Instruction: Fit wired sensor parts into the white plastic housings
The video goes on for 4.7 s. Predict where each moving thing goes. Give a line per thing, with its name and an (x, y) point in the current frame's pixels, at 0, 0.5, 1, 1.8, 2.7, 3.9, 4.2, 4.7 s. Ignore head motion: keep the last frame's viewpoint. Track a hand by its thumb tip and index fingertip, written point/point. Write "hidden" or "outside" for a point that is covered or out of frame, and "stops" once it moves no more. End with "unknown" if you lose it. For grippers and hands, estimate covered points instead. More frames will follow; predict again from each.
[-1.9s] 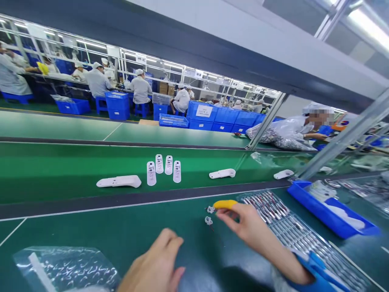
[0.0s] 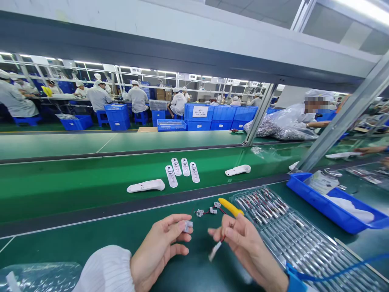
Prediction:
small gray wired sensor holder: (188, 226) (196, 237) (198, 239) (205, 241) (207, 254) (304, 215) (318, 210) (318, 210)
small gray wired sensor holder: (199, 213) (199, 213) (199, 213) (199, 213) hidden hidden (204, 211) (191, 200)
wired metal sensor tube: (215, 251) (220, 277) (218, 279) hidden hidden hidden hidden hidden
left hand: (190, 216)/(191, 216) (198, 230)/(196, 235) (198, 234)/(197, 237) (203, 243)/(202, 242) (196, 240)/(201, 238) (202, 216)/(209, 218) (204, 209)/(209, 211) (200, 200)/(198, 198)
right hand: (224, 225)/(230, 229) (192, 247)/(204, 244) (191, 249)/(202, 247) outside/(192, 250) (199, 284)/(195, 234) (310, 201)/(309, 200) (318, 203)/(315, 202) (282, 202)/(285, 205)

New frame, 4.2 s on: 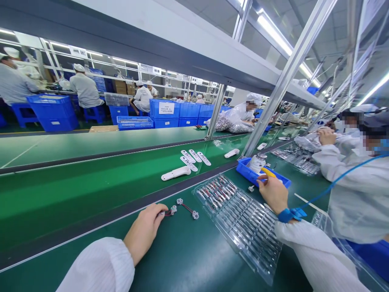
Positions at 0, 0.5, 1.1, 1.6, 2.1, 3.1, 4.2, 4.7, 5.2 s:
small gray wired sensor holder: (165, 213) (149, 206) (165, 219) (168, 223) (171, 240) (259, 196) hidden (255, 195) (255, 195)
small gray wired sensor holder: (174, 208) (174, 208) (174, 208) (174, 208) (174, 208) (167, 213) (164, 211) (170, 215) (173, 220)
wired metal sensor tube: hidden (237, 194) (190, 251) (191, 255) (176, 246) hidden hidden hidden hidden
wired metal sensor tube: hidden hidden hidden hidden hidden hidden (222, 188) (207, 234) (193, 249)
left hand: (164, 212)/(171, 212) (157, 204)/(156, 202) (166, 215)/(169, 213) (171, 224)/(172, 217) (173, 226)/(174, 230) (165, 213)/(173, 215) (171, 208)/(171, 207) (174, 212)/(175, 210) (174, 215)/(175, 215)
right hand: (254, 181)/(252, 180) (233, 186)/(235, 188) (178, 242)/(186, 235) (174, 240)/(185, 233) (180, 239)/(183, 227) (258, 192)/(255, 190) (221, 183)/(223, 185) (191, 204)/(194, 210) (173, 227)/(177, 235)

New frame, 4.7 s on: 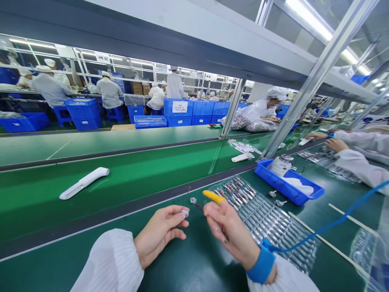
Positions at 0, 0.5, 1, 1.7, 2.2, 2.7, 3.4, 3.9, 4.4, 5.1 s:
white plastic housing: (84, 182) (84, 182) (84, 182) (84, 182) (84, 182) (84, 182) (161, 165) (152, 183) (135, 223) (149, 219)
small gray wired sensor holder: (185, 213) (188, 219) (188, 221) (194, 235) (192, 238) (201, 251) (299, 211) (298, 212) stops
wired metal sensor tube: (224, 238) (208, 251) (208, 254) (205, 254) (193, 248) (200, 258) hidden hidden hidden hidden
wired metal sensor tube: hidden hidden hidden hidden hidden hidden hidden hidden (230, 202) (239, 209)
left hand: (189, 211)/(189, 209) (188, 214)/(189, 214) (188, 217)/(190, 215) (189, 226)/(192, 233) (190, 215)/(188, 215) (196, 224)/(201, 230) (158, 171)/(155, 171) unknown
right hand: (206, 204)/(209, 211) (188, 226)/(192, 234) (190, 229)/(193, 240) (196, 214)/(187, 232) (192, 232)/(194, 226) (204, 245)/(204, 248) (306, 209)/(306, 212) (275, 201)/(274, 191) (232, 199)/(231, 197) (245, 195)/(249, 197)

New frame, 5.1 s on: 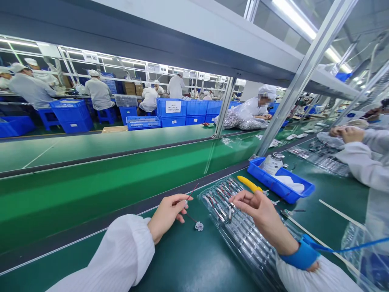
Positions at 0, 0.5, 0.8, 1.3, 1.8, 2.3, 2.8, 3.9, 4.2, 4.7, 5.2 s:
white plastic housing: (130, 234) (141, 230) stops
small gray wired sensor holder: (184, 206) (193, 218) (195, 221) (198, 232) (201, 232) (199, 227) hidden (310, 224) stops
small gray wired sensor holder: (199, 226) (199, 226) (199, 226) (199, 226) (199, 226) (199, 226) hidden (185, 212) (180, 211) (183, 207) (189, 213)
wired metal sensor tube: (230, 213) (219, 258) (219, 260) (218, 260) (219, 261) hidden hidden hidden hidden hidden hidden
wired metal sensor tube: hidden hidden hidden hidden hidden hidden hidden (214, 204) (211, 203) (213, 217) (209, 236)
left hand: (186, 202)/(192, 200) (195, 214)/(197, 213) (198, 219)/(198, 218) (199, 222)/(204, 230) (201, 228)/(205, 228) (198, 215)/(199, 228) (205, 225)/(212, 214) (194, 210)/(189, 210) (184, 202)/(181, 202) (183, 200)/(188, 199) (194, 205)/(192, 205)
right hand: (236, 198)/(241, 201) (196, 232)/(205, 225) (196, 229)/(202, 213) (196, 228)/(202, 219) (198, 236)/(203, 219) (209, 226)/(213, 212) (256, 228)/(250, 229) (218, 205)/(218, 204) (212, 201)/(214, 205) (205, 201)/(208, 204) (194, 217)/(201, 219)

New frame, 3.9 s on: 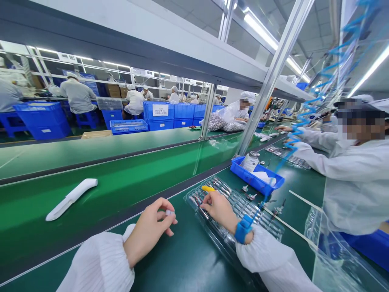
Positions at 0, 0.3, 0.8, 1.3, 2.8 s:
small gray wired sensor holder: (170, 213) (165, 212) (167, 209) (172, 213) (186, 226)
wired metal sensor tube: (199, 203) (196, 202) (197, 215) (192, 232) hidden
left hand: (178, 210)/(173, 211) (169, 203)/(166, 204) (168, 201)/(173, 200) (177, 205)/(176, 205) (188, 211)/(189, 208)
right hand: (203, 203)/(203, 203) (197, 201)/(199, 204) (190, 201)/(193, 203) (177, 217)/(185, 217) (185, 224)/(189, 226)

